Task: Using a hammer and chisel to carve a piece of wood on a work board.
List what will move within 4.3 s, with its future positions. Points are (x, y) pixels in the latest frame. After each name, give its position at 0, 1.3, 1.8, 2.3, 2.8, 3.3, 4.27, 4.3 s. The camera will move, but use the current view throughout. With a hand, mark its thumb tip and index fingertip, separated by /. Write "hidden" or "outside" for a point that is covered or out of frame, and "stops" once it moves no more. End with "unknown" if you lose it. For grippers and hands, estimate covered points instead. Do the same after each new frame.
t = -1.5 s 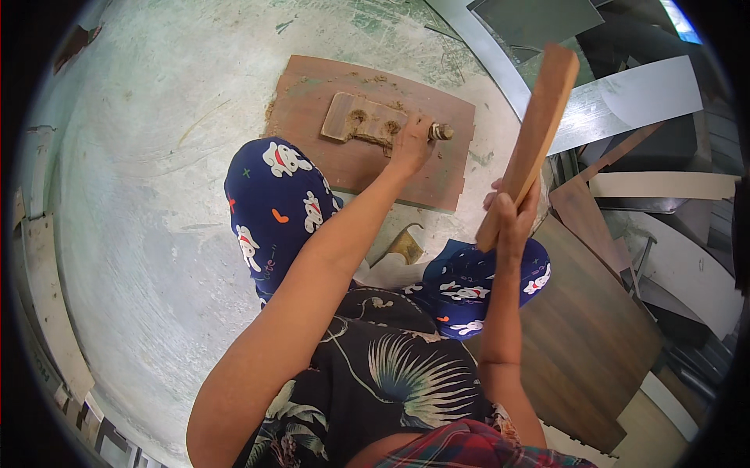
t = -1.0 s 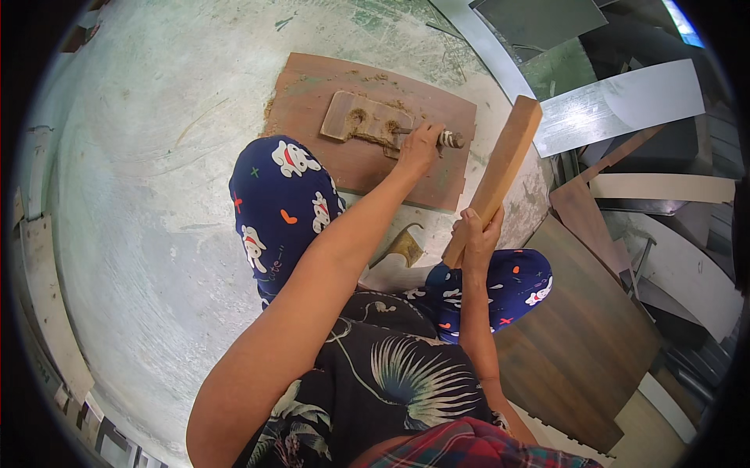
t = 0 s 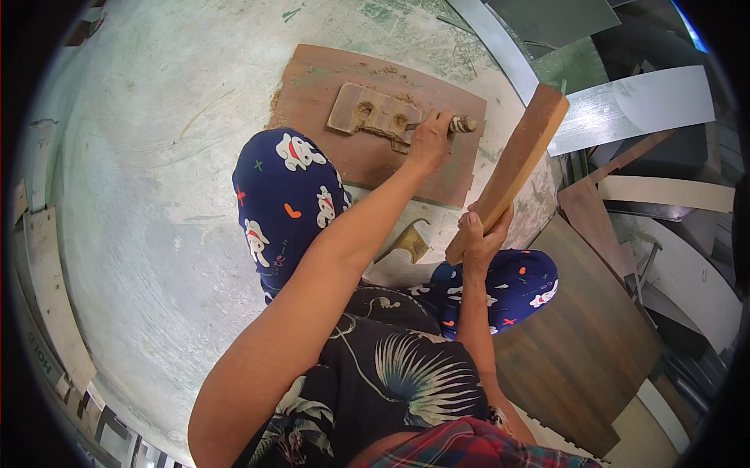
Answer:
long wooden beam mallet: (513, 171) (504, 171) (503, 169) (502, 167) (507, 163) (499, 155) (488, 155) (492, 153)
wood-handled chisel: (446, 125) (444, 136) (436, 136) (437, 124) (435, 117) (432, 114) stops
left hand: (448, 131)/(451, 117) (443, 139)/(448, 129) (438, 139)/(439, 128) (443, 129)/(441, 118) (437, 124)/(437, 110) stops
right hand: (470, 213)/(496, 194) (473, 205)/(494, 188) (473, 202)/(491, 185) (471, 201)/(488, 186) (468, 206)/(492, 186) (460, 205)/(489, 180) stops

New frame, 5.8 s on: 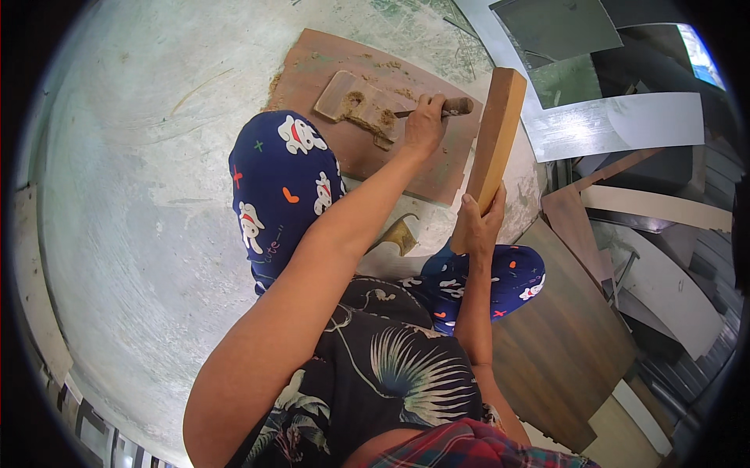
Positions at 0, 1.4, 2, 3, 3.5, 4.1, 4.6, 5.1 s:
long wooden beam mallet: (490, 158) (489, 163) (481, 165) (488, 174) (485, 173) (488, 174) stops
wood-handled chisel: (441, 109) (438, 111) (434, 108) (436, 132) (432, 125) (408, 89) (391, 89) (401, 93)
left hand: (444, 115)/(442, 101) (443, 118)/(443, 104) (439, 117)/(435, 99) (434, 141)/(440, 136) (435, 136)/(439, 125) (418, 103)/(411, 91) (407, 100)/(395, 96) (411, 103)/(399, 96)
right hand: (464, 197)/(489, 177) (465, 205)/(486, 183) (452, 209)/(472, 187) (460, 212)/(477, 193) (457, 211)/(475, 193) (460, 210)/(478, 192) stops

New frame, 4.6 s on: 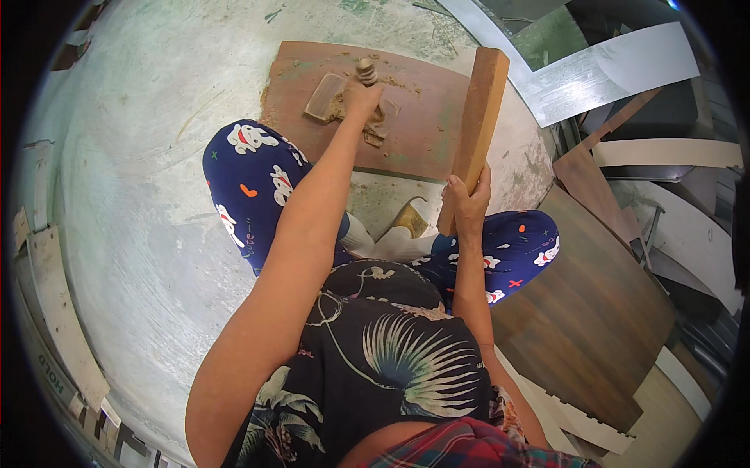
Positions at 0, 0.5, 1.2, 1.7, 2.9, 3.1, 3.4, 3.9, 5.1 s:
long wooden beam mallet: (476, 138) (479, 139) (471, 134) (470, 136) (465, 133) (467, 134) (468, 133) (468, 133) (439, 124)
wood-handled chisel: (367, 78) (376, 80) (369, 80) (369, 81) (362, 73) (364, 75) (367, 74) (366, 76) (343, 85)
left hand: (383, 86)/(373, 85) (387, 87)/(375, 83) (382, 83)/(369, 82) (382, 83)/(368, 85) (374, 75)/(364, 73) (376, 79)/(367, 77) (380, 76)/(370, 74) (382, 79)/(369, 75) (350, 73)/(340, 82)
right hand: (451, 178)/(468, 159) (453, 176)/(468, 158) (447, 176)/(465, 155) (444, 177)/(463, 155) (443, 175)/(463, 152) (442, 175)/(463, 152) (444, 174)/(466, 152) (443, 175)/(466, 152) (447, 154)/(456, 129)

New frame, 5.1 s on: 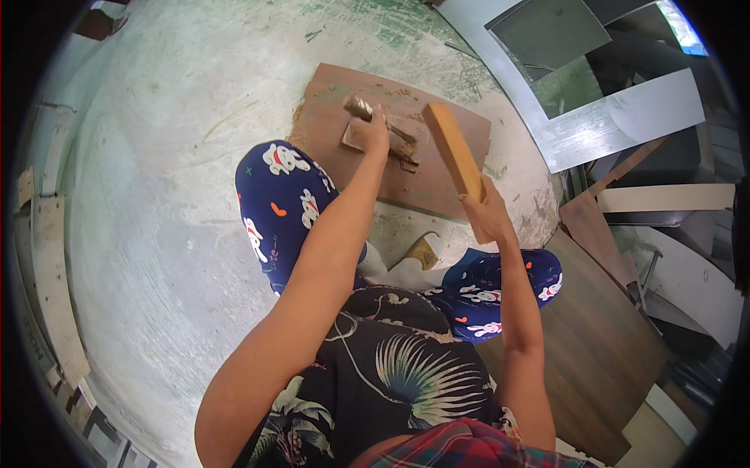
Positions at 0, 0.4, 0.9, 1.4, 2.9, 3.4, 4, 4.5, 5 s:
long wooden beam mallet: (459, 167) (453, 179) (457, 139) (443, 137) (473, 161) (492, 158) (504, 174) (472, 188) (502, 183)
wood-handled chisel: (374, 118) (351, 106) (393, 116) (392, 117) (427, 149) (447, 164) (440, 160) (436, 147) (442, 156)
left hand: (382, 107)/(372, 114) (360, 98)/(342, 101) (400, 119)/(389, 108) (399, 124)/(392, 111) (435, 161)/(435, 144) (449, 175)/(455, 157) (444, 171)/(449, 158) (439, 154)/(441, 139) (445, 162)/(449, 150)
right hand: (464, 197)/(475, 173) (460, 204)/(473, 187) (455, 184)/(474, 154) (447, 188)/(462, 153) (476, 192)/(488, 169) (486, 191)/(499, 173) (484, 221)/(508, 195) (463, 223)/(480, 204) (477, 227)/(503, 206)

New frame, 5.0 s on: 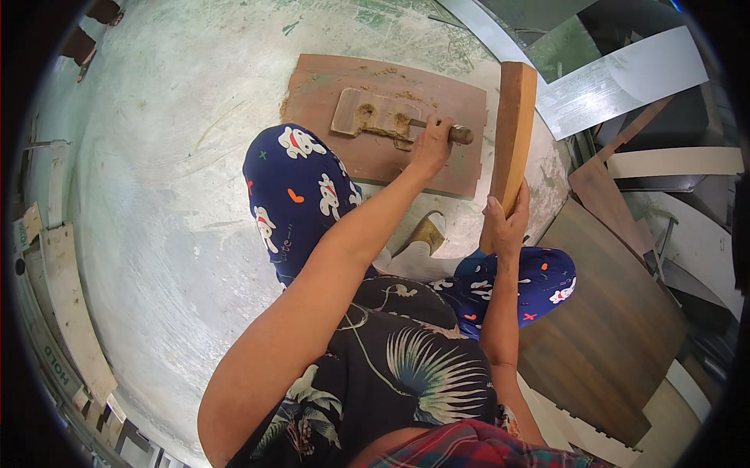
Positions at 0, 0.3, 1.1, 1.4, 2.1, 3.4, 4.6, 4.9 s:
long wooden beam mallet: (511, 152) (494, 155) (507, 150) (493, 154) (494, 154) (473, 150) (468, 138) (475, 133)
wood-handled chisel: (445, 130) (446, 131) (443, 124) (440, 127) (442, 128) (432, 114) (429, 103) (431, 103)
left hand: (449, 136)/(452, 124) (446, 136)/(450, 125) (446, 130)/(449, 117) (443, 132)/(446, 120) (444, 136)/(449, 122) (440, 120)/(436, 106) (437, 108)/(430, 95) (441, 107)/(432, 92)
right hand: (491, 199)/(514, 175) (480, 200)/(503, 174) (483, 196)/(505, 173) (476, 196)/(496, 171) (479, 194)/(501, 169) (467, 194)/(490, 163) (462, 181)/(483, 150) (468, 173)/(491, 144)

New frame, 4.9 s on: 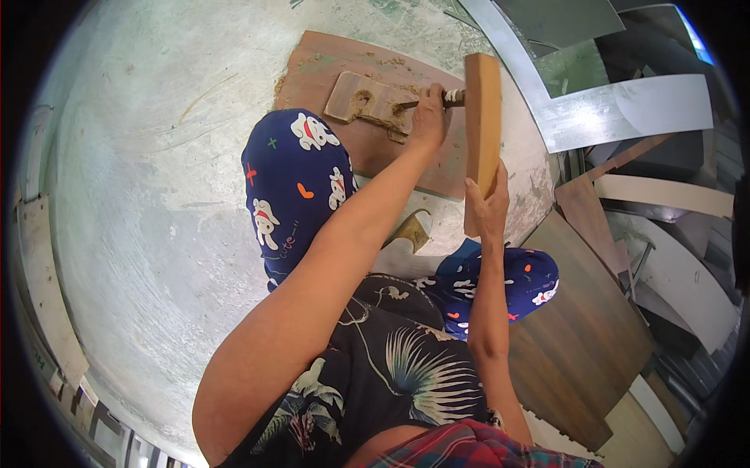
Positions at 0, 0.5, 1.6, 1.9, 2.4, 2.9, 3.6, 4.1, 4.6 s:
long wooden beam mallet: (482, 140) (475, 136) (496, 137) (473, 140) (490, 137) (485, 138) (471, 142) (491, 142) (510, 142)
wood-handled chisel: (438, 101) (436, 100) (440, 99) (433, 98) (445, 102) (437, 98) (436, 97) (412, 76) (391, 89)
left hand: (447, 106)/(442, 90) (446, 106)/(441, 93) (445, 106)/(444, 90) (442, 102)/(441, 88) (448, 106)/(450, 95) (444, 105)/(444, 89) (442, 102)/(442, 88) (430, 80)/(410, 71) (401, 84)/(388, 83)
right hand: (469, 180)/(496, 154) (465, 179)/(492, 151) (470, 185)/(500, 159) (462, 182)/(490, 155) (469, 185)/(496, 158) (465, 186)/(496, 157) (461, 185)/(487, 157) (474, 184)/(501, 159) (489, 179)/(515, 156)

